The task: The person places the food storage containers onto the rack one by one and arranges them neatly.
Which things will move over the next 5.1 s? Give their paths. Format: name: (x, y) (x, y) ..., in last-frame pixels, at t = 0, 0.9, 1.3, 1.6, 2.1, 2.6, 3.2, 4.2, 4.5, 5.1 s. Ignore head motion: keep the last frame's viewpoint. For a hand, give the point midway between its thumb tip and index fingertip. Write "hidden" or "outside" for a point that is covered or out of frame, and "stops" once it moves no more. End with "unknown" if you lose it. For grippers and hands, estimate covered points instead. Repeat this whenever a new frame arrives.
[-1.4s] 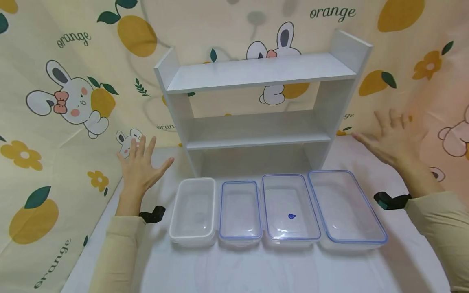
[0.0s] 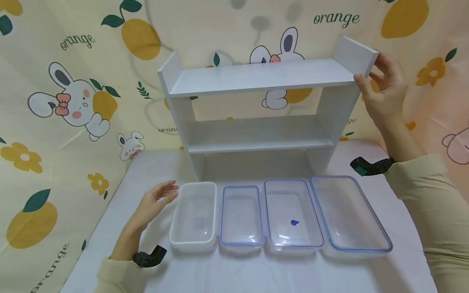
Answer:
clear container with white-rimmed lid: (195, 216) (195, 216) (194, 216) (194, 215) (194, 214) (191, 209) (193, 199) (207, 187) (213, 181) (220, 171)
left hand: (181, 187) (185, 210) (186, 214) (187, 214) (187, 212) (181, 206) (182, 198) (193, 184) (198, 180) (203, 170)

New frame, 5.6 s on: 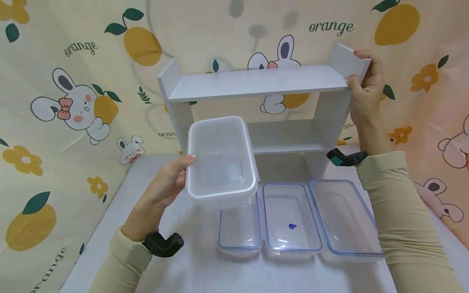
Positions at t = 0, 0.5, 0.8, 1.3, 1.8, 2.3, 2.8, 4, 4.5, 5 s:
clear container with white-rimmed lid: (221, 160) (225, 151) (230, 142) (232, 127) (237, 106) (241, 88) (245, 77) (250, 66) stops
left hand: (203, 159) (205, 146) (206, 138) (204, 120) (209, 100) (212, 80) (218, 68) (222, 57) (220, 58) (223, 68)

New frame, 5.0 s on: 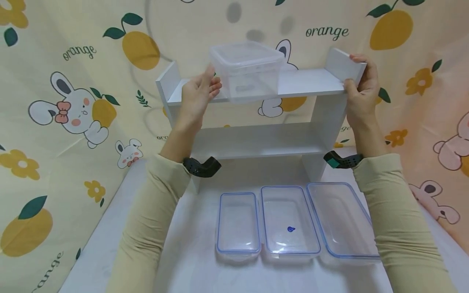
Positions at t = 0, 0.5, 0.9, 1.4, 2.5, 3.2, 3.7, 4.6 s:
clear container with white-rimmed lid: (248, 70) (249, 70) (254, 69) (267, 68) (298, 66) stops
left hand: (221, 72) (239, 89) (242, 89) (251, 89) (282, 86) (278, 88) (274, 111) (246, 172)

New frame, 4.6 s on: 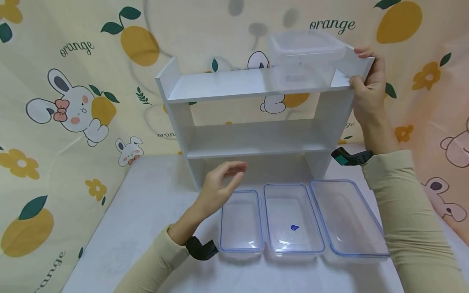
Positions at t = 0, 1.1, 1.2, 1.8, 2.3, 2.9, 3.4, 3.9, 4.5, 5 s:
small clear container with blue-rimmed lid: (241, 222) (241, 222) (241, 222) (241, 222) (241, 222) (241, 223) (240, 222) (238, 219) (235, 215) (234, 212)
left hand: (249, 171) (215, 203) (215, 205) (220, 216) (226, 221) (231, 227) (231, 227) (225, 224) (224, 217) (223, 214)

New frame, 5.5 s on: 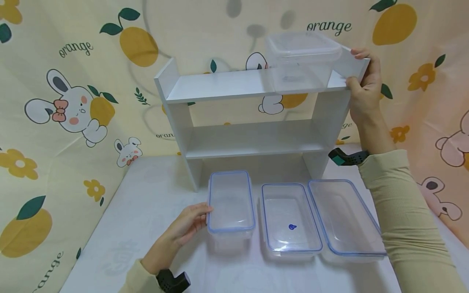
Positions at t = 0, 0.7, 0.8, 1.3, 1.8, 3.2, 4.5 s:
small clear container with blue-rimmed lid: (231, 204) (227, 194) (227, 193) (225, 189) (222, 183) (219, 167) (218, 150)
left hand: (220, 208) (213, 199) (214, 198) (213, 193) (208, 188) (202, 172) (199, 153)

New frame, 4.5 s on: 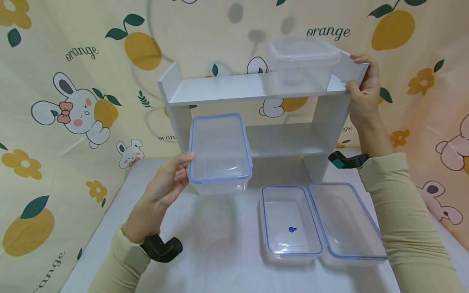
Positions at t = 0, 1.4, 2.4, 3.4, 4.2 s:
small clear container with blue-rimmed lid: (219, 151) (217, 136) (224, 119) (212, 96) (213, 84)
left hand: (200, 155) (194, 139) (197, 120) (185, 93) (188, 79)

